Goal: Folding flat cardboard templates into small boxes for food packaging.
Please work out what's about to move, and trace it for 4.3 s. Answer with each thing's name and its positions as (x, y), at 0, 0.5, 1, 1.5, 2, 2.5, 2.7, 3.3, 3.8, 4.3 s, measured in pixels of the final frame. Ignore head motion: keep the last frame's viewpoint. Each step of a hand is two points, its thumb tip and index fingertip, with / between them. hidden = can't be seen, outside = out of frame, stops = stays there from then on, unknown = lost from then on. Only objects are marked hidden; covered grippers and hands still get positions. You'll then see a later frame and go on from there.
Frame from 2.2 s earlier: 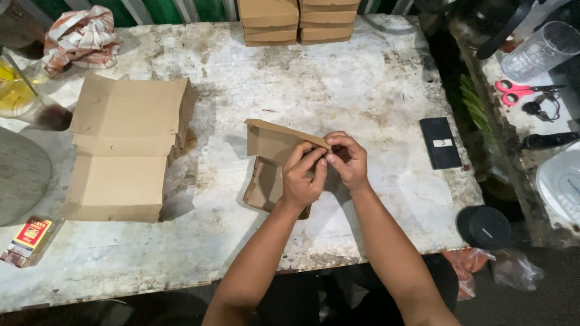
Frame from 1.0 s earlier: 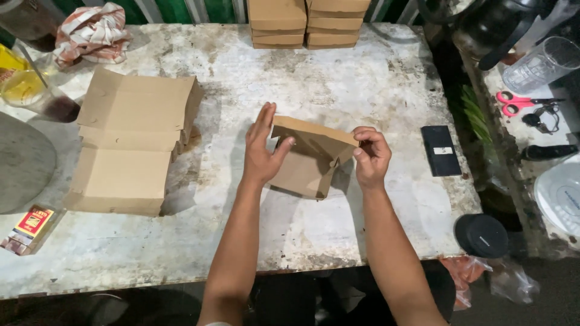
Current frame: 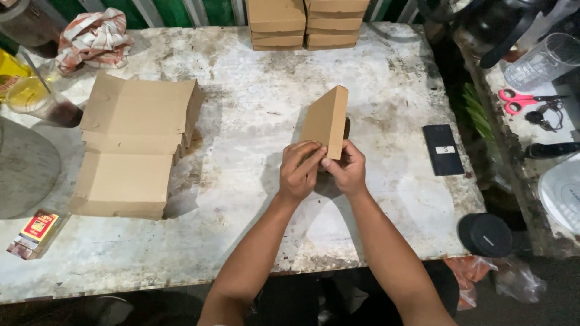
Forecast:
small metal stapler: (340, 159) (328, 157) hidden hidden hidden hidden hidden hidden hidden hidden
left hand: (319, 154)/(327, 147) (326, 157)/(324, 151) (316, 154)/(316, 152) (318, 155)/(319, 155) (318, 154)/(318, 155) (317, 154)/(317, 156) (316, 153)/(316, 154) (321, 155)/(321, 152) (317, 154)/(318, 155) (317, 157)/(315, 158)
right hand: (322, 159)/(328, 152) (332, 149)/(335, 151) (330, 152)/(330, 161) (323, 154)/(327, 155) stops

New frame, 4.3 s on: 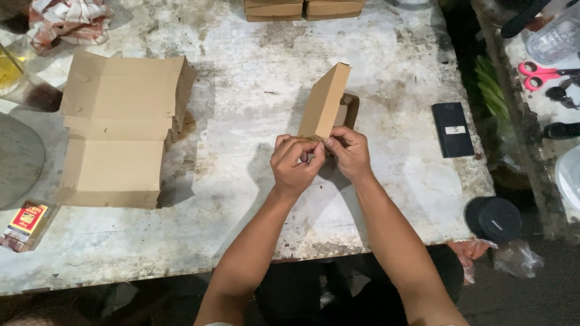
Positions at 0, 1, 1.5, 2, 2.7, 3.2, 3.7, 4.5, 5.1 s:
folded brown cardboard box: (328, 104) (331, 106) (320, 132) (309, 164) (310, 217) (353, 233) (358, 230) (346, 226) (345, 239)
left hand: (319, 141)/(318, 144) (326, 137)/(326, 125) (301, 142)/(298, 123) (279, 161)/(275, 143) (268, 218)/(252, 197) (329, 254)/(323, 239) (340, 255)/(344, 242) (333, 244)/(330, 230) (314, 239)/(316, 217)
right hand: (324, 137)/(323, 138) (345, 120)/(349, 118) unknown

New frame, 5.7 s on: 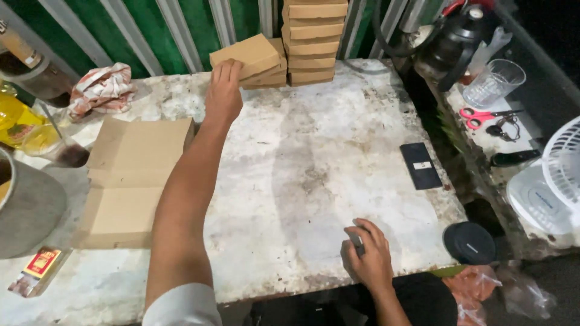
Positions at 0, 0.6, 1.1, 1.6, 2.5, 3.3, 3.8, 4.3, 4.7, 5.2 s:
folded brown cardboard box: (245, 59) (260, 40) (251, 51) (251, 51) (251, 51) (251, 51) (251, 51) hidden hidden hidden
brown cardboard box template: hidden hidden (132, 192) (137, 174) (291, 192) (317, 233) (312, 240) (319, 216) (313, 212) (309, 208)
small metal stapler: (357, 243) (358, 242) (358, 246) (357, 250) (377, 235) hidden hidden hidden hidden (346, 263)
left hand: (227, 86)/(241, 64) (244, 70)/(255, 48) (206, 171)/(181, 162) (158, 200)/(157, 206) (229, 235)/(234, 232) unknown
right hand: (349, 240)/(345, 230) (349, 233)/(347, 231) (347, 241)/(343, 236) (346, 248)/(345, 242) (381, 237)/(382, 224) (395, 230)/(379, 227) (358, 253)/(359, 238) (365, 240)/(369, 244) (358, 248)/(359, 253) (346, 256)/(349, 259)

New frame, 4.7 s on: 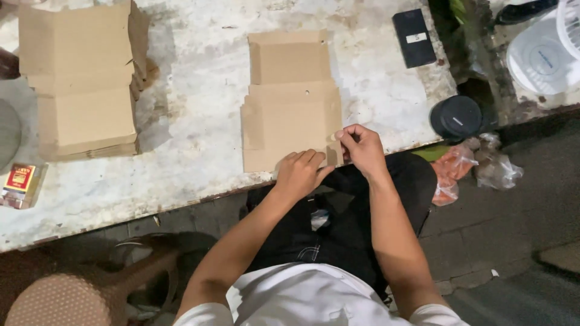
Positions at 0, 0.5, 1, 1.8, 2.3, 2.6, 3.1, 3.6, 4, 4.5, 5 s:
brown cardboard box template: (291, 101) (286, 95) (285, 95) (284, 95) (289, 94) (285, 101) (281, 100) (282, 96) (286, 99) (298, 85) (318, 84)
left hand: (332, 166)/(322, 160) (317, 146)/(319, 147) (321, 148)/(318, 141) (328, 142)/(323, 133) (323, 141)/(327, 137) (306, 175)/(298, 152) (286, 157)/(286, 155) (268, 163)/(257, 150) (278, 165)/(274, 156) (287, 149)/(282, 143) (308, 150)/(302, 144)
right hand: (340, 134)/(340, 140) (326, 142)/(329, 144) (327, 142)/(329, 145) (328, 143)/(329, 144) (324, 151)/(337, 146) (343, 133)/(351, 133) (335, 133)/(337, 121) (331, 132)/(342, 123) (291, 165)/(292, 162) (312, 151)/(317, 152) (317, 153)/(319, 143)

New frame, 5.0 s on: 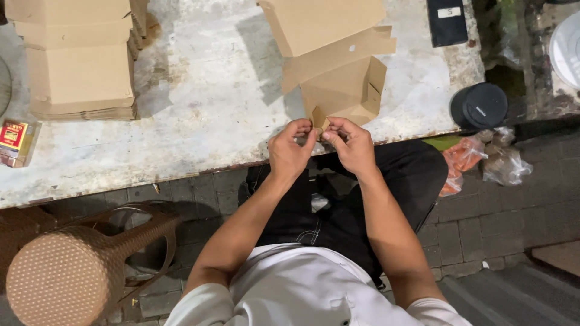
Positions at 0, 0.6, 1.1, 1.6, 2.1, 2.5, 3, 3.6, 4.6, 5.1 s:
brown cardboard box template: (333, 56) (339, 63) (347, 65) (321, 84) (311, 90) (319, 84) (322, 85) (312, 99) (318, 88) (354, 66)
small metal stapler: hidden hidden hidden (367, 112) hidden hidden hidden hidden hidden (339, 140)
left hand: (316, 129)/(310, 122) (313, 133)/(315, 128) (313, 131)/(302, 133) (274, 126)/(266, 131) (345, 99)/(339, 93) (338, 102)/(339, 99) (345, 115)/(347, 118) (340, 116)/(346, 116) (284, 103)/(260, 79) (310, 102)/(316, 87)
right hand: (325, 133)/(328, 122) (323, 132)/(326, 122) (319, 140)/(312, 128) (346, 127)/(373, 102) (328, 131)/(350, 98) (351, 122)/(354, 119) (352, 114)/(353, 123) (357, 117)/(349, 116) (341, 118)/(343, 111) (341, 148)/(350, 122)

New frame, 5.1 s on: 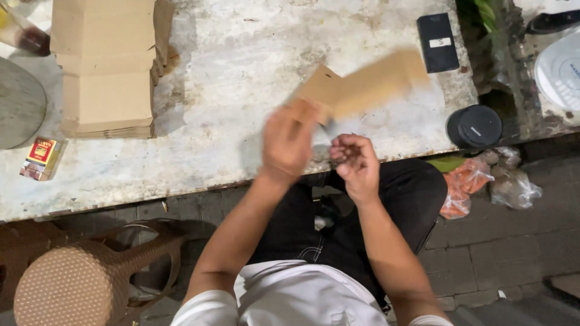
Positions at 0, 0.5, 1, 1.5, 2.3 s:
brown cardboard box template: (349, 91) (364, 127) (357, 131) (360, 134) (352, 127)
left hand: (310, 122)/(316, 109) (336, 155)/(338, 153) (342, 147)/(341, 143) (352, 150)/(352, 148) (353, 150)/(356, 149)
right hand: (340, 165)/(349, 142) (362, 140)/(371, 135) (360, 148)/(357, 144) (360, 150)/(354, 143) (362, 149)/(349, 138)

